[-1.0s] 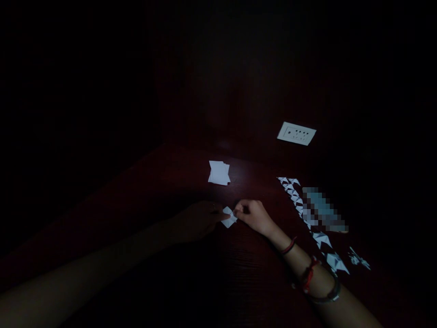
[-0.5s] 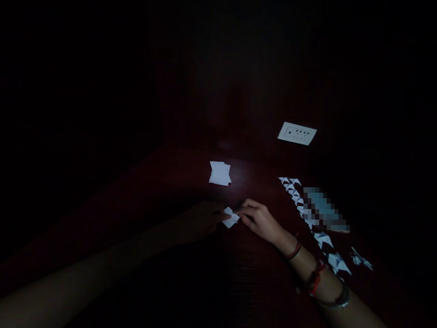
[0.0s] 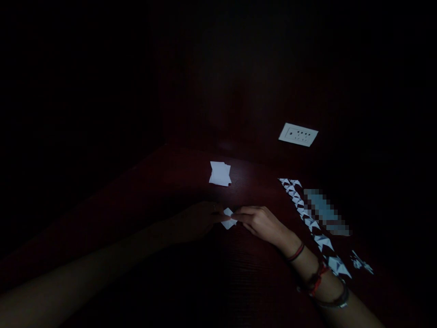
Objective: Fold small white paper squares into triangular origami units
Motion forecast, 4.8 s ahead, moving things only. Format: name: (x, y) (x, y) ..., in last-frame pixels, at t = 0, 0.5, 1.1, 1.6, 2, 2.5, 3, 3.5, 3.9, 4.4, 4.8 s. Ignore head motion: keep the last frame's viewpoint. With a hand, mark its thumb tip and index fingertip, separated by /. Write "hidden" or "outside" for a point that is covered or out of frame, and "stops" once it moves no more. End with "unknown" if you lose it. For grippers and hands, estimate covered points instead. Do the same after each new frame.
left hand: (216, 223)/(231, 220) (212, 223)/(231, 220) (209, 198)/(221, 195) (212, 182)/(211, 178) (211, 172)/(210, 176) (210, 212)/(217, 203) (220, 240)/(232, 223) (223, 238)/(233, 225) (220, 236)/(228, 223) (221, 230)/(229, 224) (219, 230)/(230, 223)
right hand: (242, 221)/(230, 219) (248, 220)/(239, 219) (246, 207)/(238, 203) (218, 185)/(220, 181) (222, 176)/(222, 179) (229, 211)/(223, 199) (237, 225)/(232, 216) (241, 226)/(235, 227) (244, 226)/(236, 228) (244, 227)/(235, 227) (252, 223)/(243, 225)

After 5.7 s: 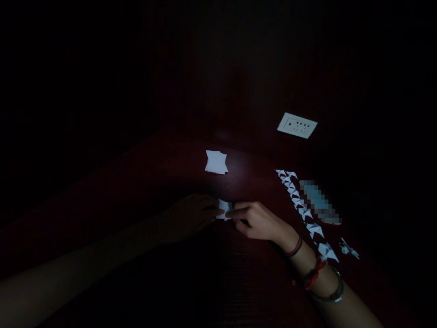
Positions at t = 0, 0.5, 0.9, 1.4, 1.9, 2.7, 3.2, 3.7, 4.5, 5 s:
left hand: (213, 218)/(223, 213) (209, 218)/(223, 213) (214, 230)/(229, 222) (212, 225)/(222, 220) (216, 225)/(226, 215) stops
right hand: (237, 221)/(225, 221) (242, 211)/(231, 208) (237, 211)/(226, 203) (237, 211)/(231, 208) (236, 211)/(231, 213) (237, 216)/(232, 217) (238, 215)/(233, 217) (240, 218)/(228, 215) (245, 214)/(237, 214) (241, 217)/(227, 213)

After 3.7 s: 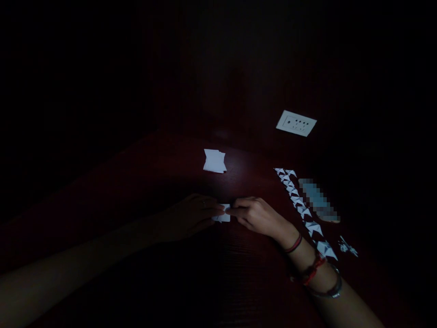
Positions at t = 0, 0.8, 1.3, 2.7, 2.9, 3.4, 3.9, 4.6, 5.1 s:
right hand: (238, 217)/(226, 215) (243, 213)/(235, 213) (239, 216)/(226, 212) stops

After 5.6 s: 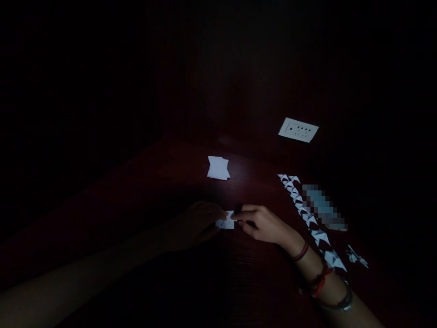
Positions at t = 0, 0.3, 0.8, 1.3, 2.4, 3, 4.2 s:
right hand: (243, 224)/(228, 220) (242, 225)/(228, 220) (243, 223)/(230, 220) (244, 223)/(232, 222) (242, 217)/(233, 212) (241, 218)/(233, 217) (247, 225)/(238, 229)

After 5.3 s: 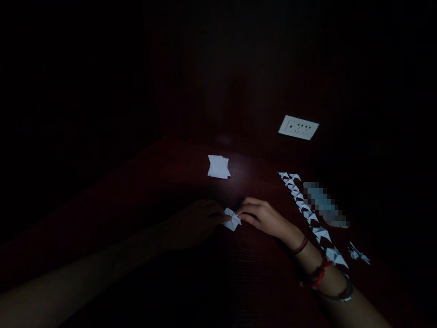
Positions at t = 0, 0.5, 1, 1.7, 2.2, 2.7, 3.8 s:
left hand: (215, 226)/(232, 219) (213, 227)/(230, 221) (214, 227)/(231, 222) (215, 227)/(232, 221) (213, 226)/(232, 217) (215, 227)/(233, 219) (209, 219)/(228, 219)

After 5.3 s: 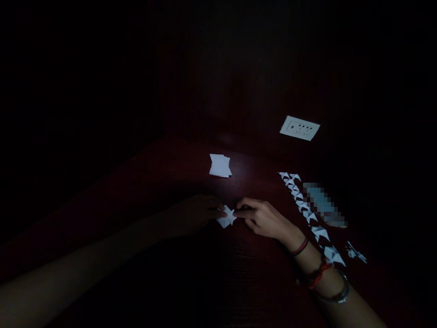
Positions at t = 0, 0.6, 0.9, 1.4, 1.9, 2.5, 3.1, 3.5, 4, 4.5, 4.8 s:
left hand: (209, 216)/(227, 217) (209, 217)/(229, 216) (214, 216)/(227, 207) (214, 225)/(224, 216) (215, 224)/(225, 215) (210, 223)/(221, 221) (208, 222)/(223, 215) (218, 225)/(223, 220) (218, 224)/(221, 220) (217, 206)/(223, 206) (217, 222)/(226, 216)
right hand: (246, 218)/(232, 218) (247, 217)/(233, 217) (239, 225)/(230, 214) (239, 226)/(228, 220) (239, 226)/(228, 221) (245, 227)/(230, 226) (245, 224)/(233, 220) (236, 227)/(229, 221) (237, 231)/(226, 219) (238, 212)/(235, 213) (236, 220)/(232, 209)

